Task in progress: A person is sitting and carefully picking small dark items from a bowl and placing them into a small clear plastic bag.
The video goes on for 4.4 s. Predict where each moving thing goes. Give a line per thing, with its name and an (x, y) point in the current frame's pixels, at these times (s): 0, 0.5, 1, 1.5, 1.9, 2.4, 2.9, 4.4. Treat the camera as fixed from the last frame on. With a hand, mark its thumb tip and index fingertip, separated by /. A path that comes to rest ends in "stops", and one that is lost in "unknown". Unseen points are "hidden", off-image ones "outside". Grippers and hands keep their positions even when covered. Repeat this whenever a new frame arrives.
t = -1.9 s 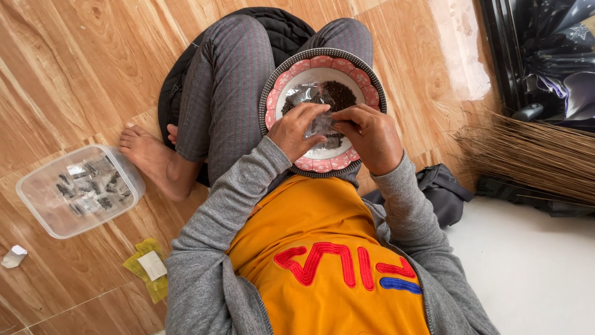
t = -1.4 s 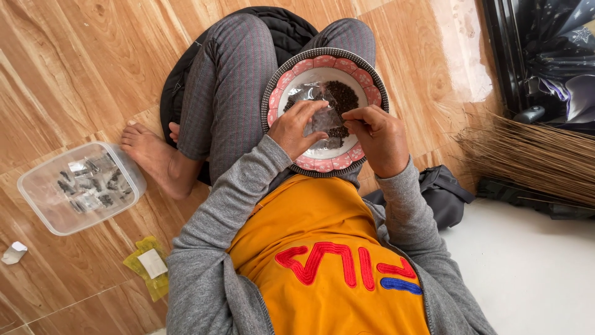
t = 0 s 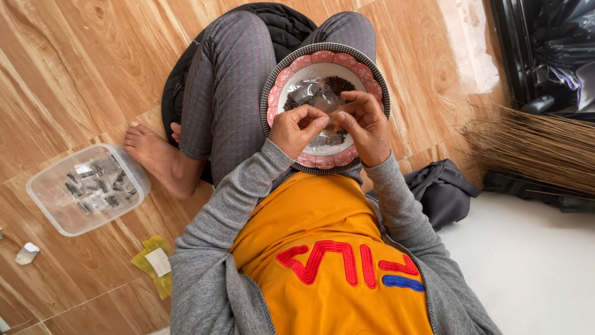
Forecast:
small clear plastic bag: (328, 105) (334, 108) (330, 108) (331, 109) (329, 112) (330, 113) (330, 121) (323, 115)
left hand: (327, 119)/(327, 117) (327, 116)/(329, 114) (325, 117)/(326, 112) (327, 120)/(329, 113) (328, 122)/(331, 114) (328, 125)/(331, 117) (326, 137)/(332, 121) (330, 127)/(330, 117)
right hand: (337, 113)/(344, 94) (332, 124)/(344, 100) (331, 132)/(343, 105) (335, 127)/(344, 103) (331, 127)/(341, 104) (333, 123)/(342, 103) (335, 123)/(346, 105) (332, 127)/(339, 109)

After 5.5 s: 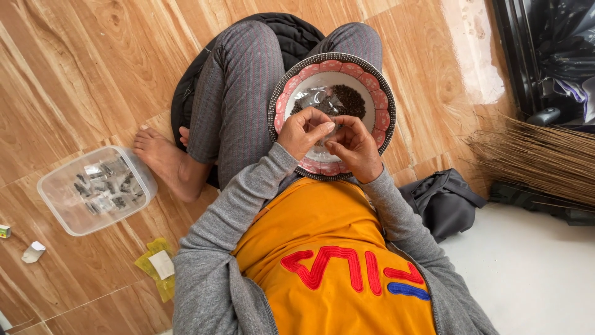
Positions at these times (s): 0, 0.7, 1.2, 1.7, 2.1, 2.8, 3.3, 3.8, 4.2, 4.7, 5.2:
small clear plastic bag: (325, 135) (325, 133) (333, 115) (335, 117) stops
left hand: (333, 124)/(331, 119) (331, 119)/(332, 117) (330, 124)/(331, 117) (332, 125)/(334, 119) (331, 124)/(332, 116) (331, 124)/(331, 115) (332, 124)/(331, 115) (332, 122)/(333, 114) (326, 122)/(332, 113) (325, 135)/(332, 114) (325, 135)/(332, 116)
right hand: (325, 145)/(333, 118) (324, 147)/(334, 115) (338, 129)/(349, 106) (337, 129)/(348, 106) (348, 125)/(354, 104) (339, 136)/(348, 109) (337, 136)/(346, 109) (339, 131)/(344, 113) (342, 124)/(341, 119) stops

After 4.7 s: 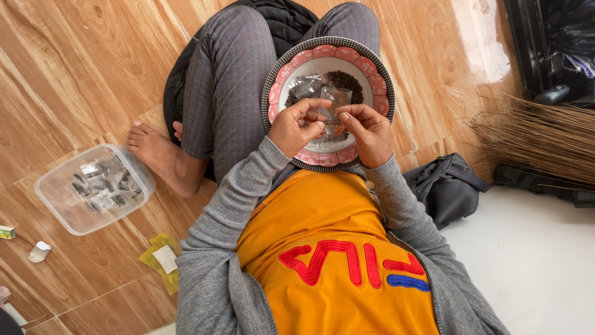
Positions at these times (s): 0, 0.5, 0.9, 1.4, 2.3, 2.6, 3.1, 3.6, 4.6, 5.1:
left hand: (321, 125)/(327, 103) (322, 124)/(328, 104) (322, 124)/(328, 105) (323, 125)/(328, 105) (328, 123)/(331, 112) (327, 120)/(328, 115) stops

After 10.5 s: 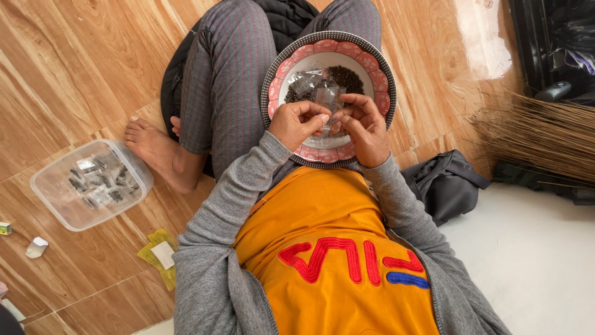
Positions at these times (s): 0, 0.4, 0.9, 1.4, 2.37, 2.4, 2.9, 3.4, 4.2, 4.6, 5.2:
right hand: (342, 117)/(344, 94) (337, 121)/(343, 96) (335, 122)/(342, 96) (334, 121)/(342, 96) (339, 116)/(342, 95) (337, 117)/(341, 95) (330, 122)/(339, 96) (337, 121)/(342, 95) (331, 126)/(339, 96) stops

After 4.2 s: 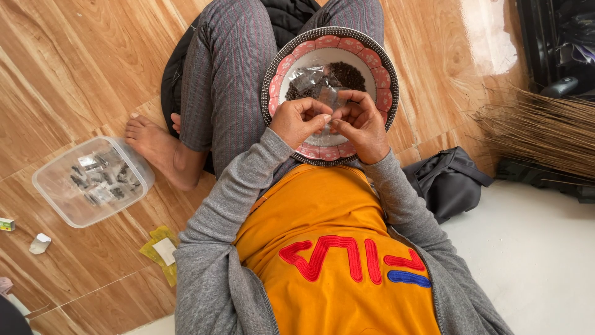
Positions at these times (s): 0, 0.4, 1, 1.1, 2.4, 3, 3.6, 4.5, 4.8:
left hand: (328, 118)/(330, 111) (326, 112)/(328, 109) (328, 109)/(330, 107) (327, 108)/(331, 107) (326, 106)/(332, 105) stops

